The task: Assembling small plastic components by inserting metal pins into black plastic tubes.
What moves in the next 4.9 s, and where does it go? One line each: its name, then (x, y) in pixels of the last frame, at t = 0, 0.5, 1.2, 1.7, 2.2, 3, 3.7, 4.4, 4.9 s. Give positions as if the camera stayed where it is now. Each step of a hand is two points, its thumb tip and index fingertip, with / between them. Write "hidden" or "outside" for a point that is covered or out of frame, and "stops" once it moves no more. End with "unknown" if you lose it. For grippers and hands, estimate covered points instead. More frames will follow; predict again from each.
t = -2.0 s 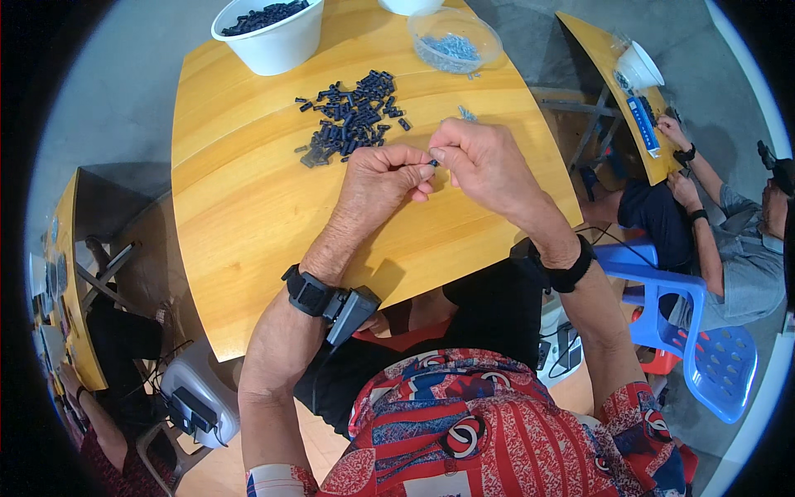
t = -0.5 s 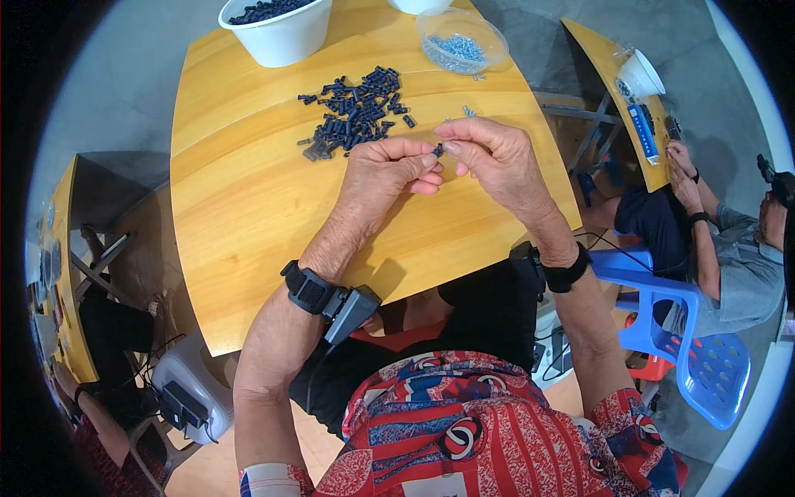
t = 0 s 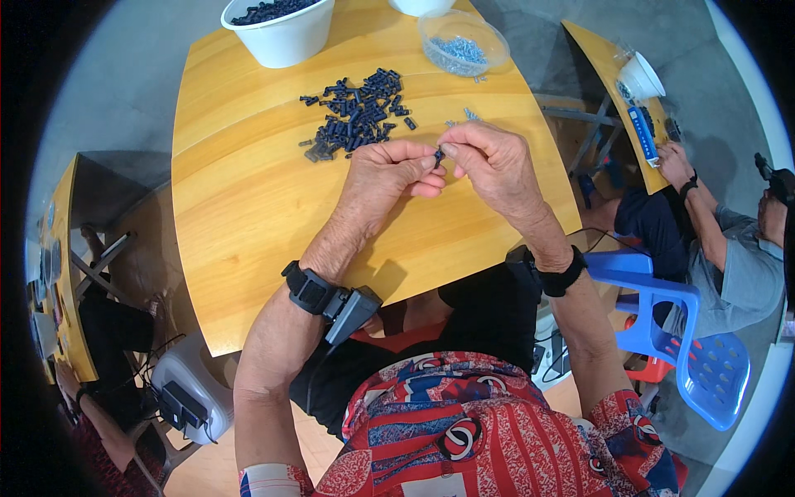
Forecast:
left hand: (429, 159)/(435, 157) (432, 161)/(437, 159) (433, 173)/(441, 177) (431, 192)/(439, 203) (426, 158)/(437, 164) (424, 160)/(435, 163) (433, 168)/(443, 171) (428, 177)/(437, 187) (424, 192)/(438, 198)
right hand: (452, 147)/(444, 146) (453, 155)/(449, 153) (437, 188)/(460, 173) (433, 210)/(452, 198) (437, 182)/(462, 164) (430, 186)/(449, 166) (444, 180)/(446, 156) (433, 192)/(448, 182) (425, 211)/(445, 202)

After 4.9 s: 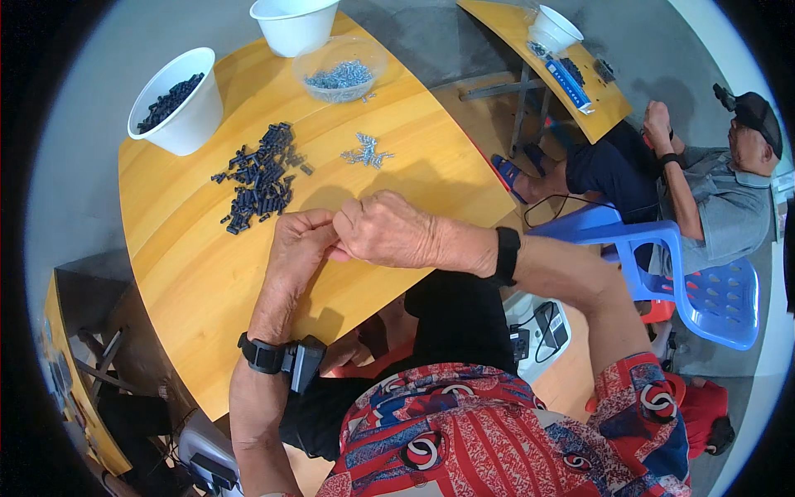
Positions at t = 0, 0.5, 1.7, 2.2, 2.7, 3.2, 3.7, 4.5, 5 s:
left hand: (338, 229)/(352, 230) (337, 218)/(348, 220) (350, 227)/(358, 219) (352, 227)/(360, 222) (364, 231)/(372, 225) (367, 227)/(371, 231) (366, 226)/(374, 223) (314, 199)/(313, 188) (322, 208)/(319, 195)
right hand: (343, 246)/(358, 232) (418, 178)/(413, 166) (370, 173)/(352, 159) (323, 179)/(311, 174) (302, 171)/(297, 169) (306, 172)/(300, 167) (311, 170)/(309, 172) (347, 197)/(340, 178) (351, 202)/(339, 183)

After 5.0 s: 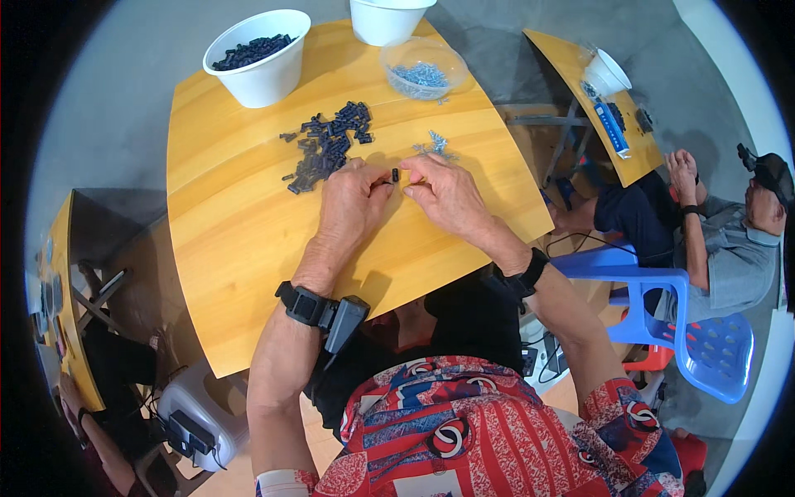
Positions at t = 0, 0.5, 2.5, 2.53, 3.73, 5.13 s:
black plastic tube: (395, 175) (393, 178) (379, 153) (380, 154) (391, 178) (409, 192)
black plastic insert: hidden (418, 191) (407, 166) (410, 163) hidden (423, 156)
left hand: (384, 191)/(383, 178) (390, 185)/(386, 177) (375, 160)/(380, 152) (377, 161)/(382, 153) (390, 185)/(394, 177) (406, 201)/(406, 194)
right hand: (412, 192)/(405, 171) (418, 197)/(414, 177) (414, 173)/(417, 171) (417, 171)/(419, 169) (406, 182)/(405, 178) (428, 179)/(423, 174)

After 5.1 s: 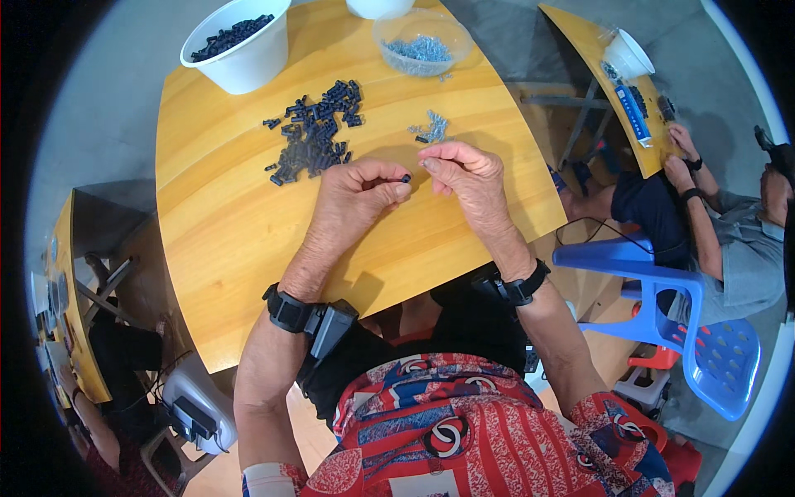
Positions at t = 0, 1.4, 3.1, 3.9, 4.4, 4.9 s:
small metal spring pin: (422, 163) (427, 175) (408, 172) hidden hidden hidden
right hand: (427, 165)/(422, 159) (430, 176)/(420, 159) (420, 172)/(416, 154) (414, 183)/(404, 176) (439, 141)/(436, 135) (423, 140)/(423, 140)

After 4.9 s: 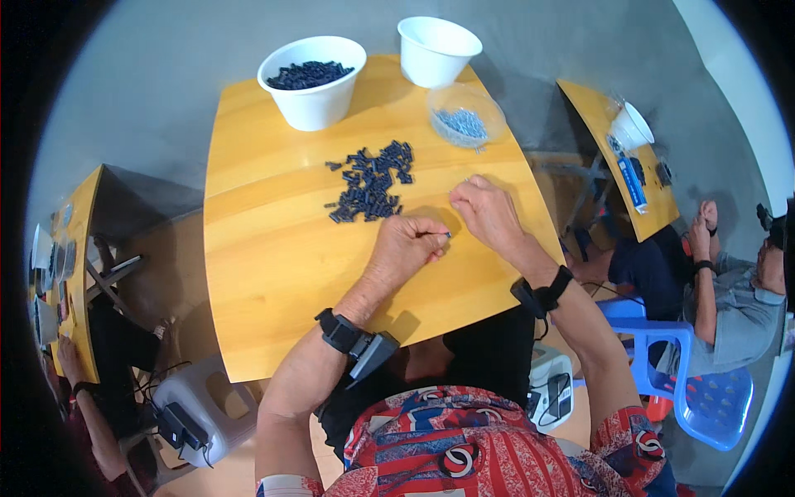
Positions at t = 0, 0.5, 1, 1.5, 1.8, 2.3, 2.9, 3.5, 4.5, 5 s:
black plastic tube: (447, 235) (441, 216) (447, 223) (449, 224) (448, 224) (448, 223) (447, 223) stops
black plastic insert: (462, 207) (463, 212) (460, 224) (459, 216) (453, 216) (452, 216) (451, 216) (449, 215) stops
left hand: (441, 239)/(445, 240) (435, 224)/(439, 220) stops
right hand: (459, 203)/(459, 203) (464, 208)/(456, 208) (468, 222)/(458, 218) (464, 215)/(455, 210) (458, 217)/(450, 211) (455, 216)/(447, 210) (455, 216)/(447, 210) (455, 212)/(446, 208) (450, 215)/(445, 212) (449, 216)/(445, 212)

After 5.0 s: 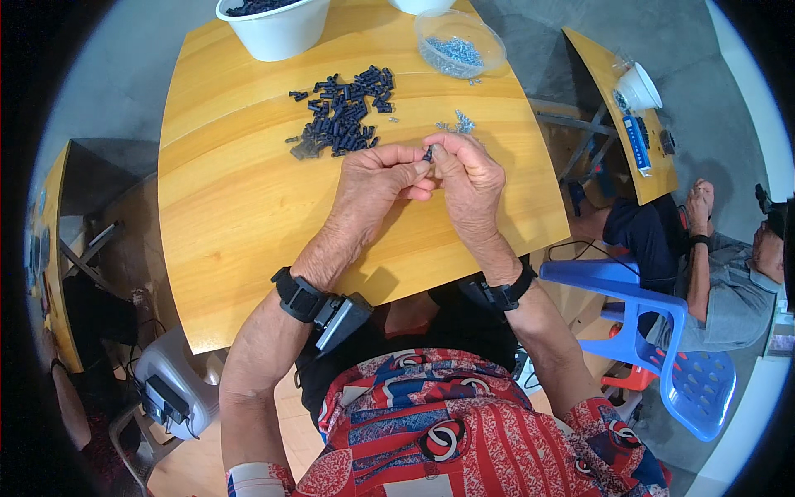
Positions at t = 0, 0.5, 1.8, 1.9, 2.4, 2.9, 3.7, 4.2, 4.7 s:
black plastic tube: (426, 158) (427, 158) (429, 160) (430, 161) (431, 162) (429, 171) hidden hidden (572, 153)
left hand: (422, 165)/(429, 159) (422, 165)/(429, 159) (424, 168)/(429, 163) (425, 169)/(430, 165) (425, 170)/(429, 167) (422, 174)/(431, 168) (414, 198)/(432, 198) (428, 190)/(436, 199) (438, 207)/(439, 208)
right hand: (435, 152)/(431, 147) (435, 151)/(430, 148) (450, 154)/(438, 148) (449, 154)/(440, 155) (446, 174)/(449, 161) (431, 187)/(444, 175) (415, 216)/(444, 210) (426, 212)/(446, 199) (568, 159)/(572, 149)

